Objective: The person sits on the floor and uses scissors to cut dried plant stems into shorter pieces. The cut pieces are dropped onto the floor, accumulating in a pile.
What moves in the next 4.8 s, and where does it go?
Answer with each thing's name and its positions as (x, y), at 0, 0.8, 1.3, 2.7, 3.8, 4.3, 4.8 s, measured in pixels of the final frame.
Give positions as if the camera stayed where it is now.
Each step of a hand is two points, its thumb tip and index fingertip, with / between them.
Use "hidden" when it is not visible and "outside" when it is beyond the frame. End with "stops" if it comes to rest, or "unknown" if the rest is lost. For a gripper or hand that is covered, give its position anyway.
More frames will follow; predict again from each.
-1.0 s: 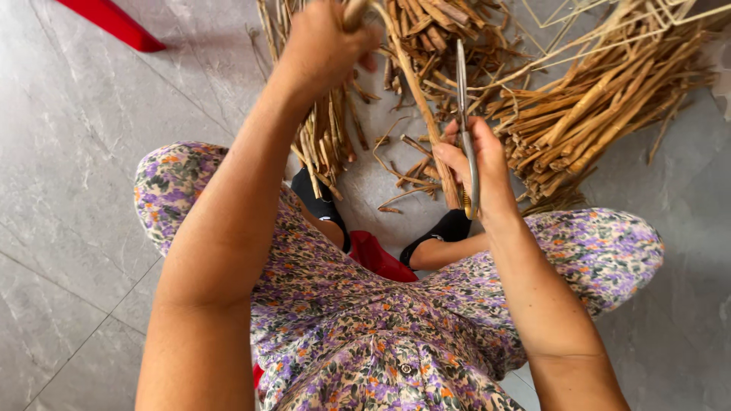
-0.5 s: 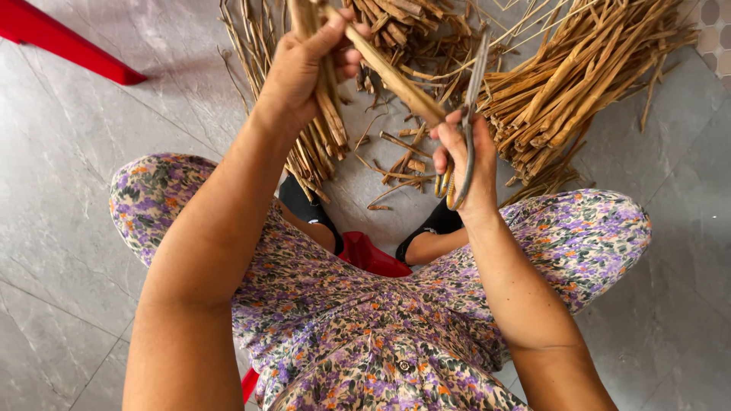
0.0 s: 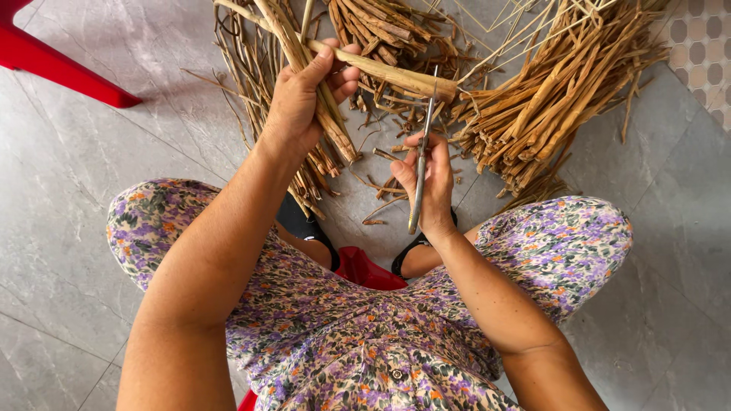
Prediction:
metal scissors: (424, 146) (450, 130) (447, 133) (343, 138) (414, 136) (515, 112) (519, 103)
bunch of dried stems: (311, 74) (318, 79) (265, 74) (251, 80) (354, 84) (336, 85) (324, 85)
thick dried stem: (371, 69) (359, 101) (309, 57) hidden hidden hidden hidden
long dried stem: hidden hidden (329, 111) (329, 111) (391, 133) (345, 133) (345, 117)
left hand: (323, 48)/(336, 43) (339, 65)/(357, 61) (298, 64)/(328, 75) (206, 2)/(224, 25) (387, 100)/(378, 93) (357, 130)/(358, 122) (351, 99)/(351, 85)
right hand: (393, 163)/(410, 142) (431, 140)/(431, 139) (432, 150)/(425, 131) (330, 151)/(333, 133) (395, 166)/(398, 139) (502, 126)/(494, 108) (501, 110)/(497, 104)

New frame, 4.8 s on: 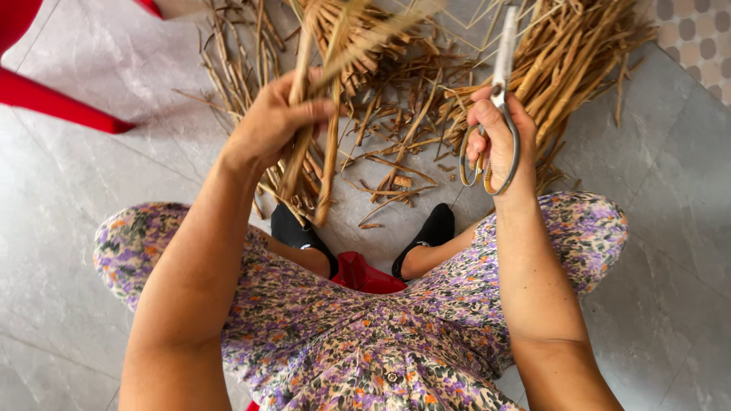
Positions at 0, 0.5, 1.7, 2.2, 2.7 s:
metal scissors: (498, 97) (401, 144) (365, 131) (330, 164) (399, 102)
bunch of dried stems: (302, 97) (265, 94) hidden hidden (236, 102)
long dried stem: (332, 126) (312, 55) hidden hidden hidden
curved dried stem: hidden hidden hidden (293, 100) (343, 93)
left hand: (329, 108)/(328, 94) (256, 46)/(271, 45) unknown
right hand: (480, 106)/(477, 100) (375, 166)/(400, 133) (347, 148)/(354, 137) (321, 173)/(329, 163) (377, 118)/(386, 108)

